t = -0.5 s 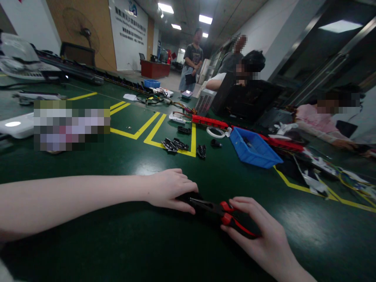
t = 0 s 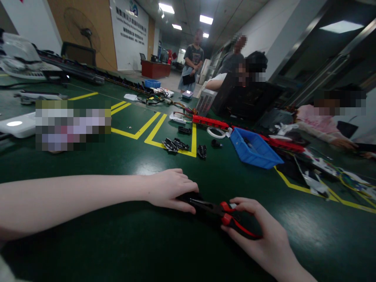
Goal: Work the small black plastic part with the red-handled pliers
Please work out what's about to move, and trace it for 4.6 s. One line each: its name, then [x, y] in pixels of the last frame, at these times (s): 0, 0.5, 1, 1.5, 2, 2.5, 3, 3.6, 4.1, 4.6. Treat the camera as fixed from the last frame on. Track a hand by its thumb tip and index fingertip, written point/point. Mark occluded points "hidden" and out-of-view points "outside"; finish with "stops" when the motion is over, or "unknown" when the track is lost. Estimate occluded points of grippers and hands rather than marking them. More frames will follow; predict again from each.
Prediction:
right hand: [229, 223]/[235, 209] [232, 222]/[235, 207] [232, 223]/[240, 214] [231, 224]/[237, 209] [232, 225]/[241, 206] [233, 222]/[233, 204] [229, 220]/[228, 200] [227, 221]/[226, 201] [228, 221]/[228, 201] [228, 221]/[229, 202]

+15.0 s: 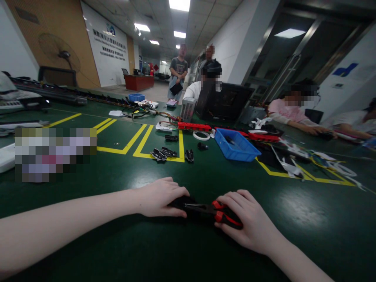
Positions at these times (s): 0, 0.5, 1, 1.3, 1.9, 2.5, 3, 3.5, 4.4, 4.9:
small black plastic part: [183, 204] [183, 204] [183, 204] [182, 205] [182, 205] [181, 209] [184, 210] [181, 212] stops
left hand: [185, 217]/[188, 200] [185, 217]/[188, 201] [185, 218]/[188, 202] [186, 216]/[187, 203] [186, 215]/[187, 202] [182, 219]/[194, 203] [178, 206]/[197, 191] [172, 216]/[197, 199] [179, 233]/[195, 202] [180, 232]/[195, 202]
right hand: [218, 220]/[216, 203] [219, 220]/[216, 202] [220, 220]/[217, 201] [219, 220]/[216, 202] [220, 220]/[217, 201] [218, 217]/[216, 196] [220, 216]/[217, 195] [221, 215]/[220, 194] [217, 216]/[215, 197] [216, 217]/[214, 198]

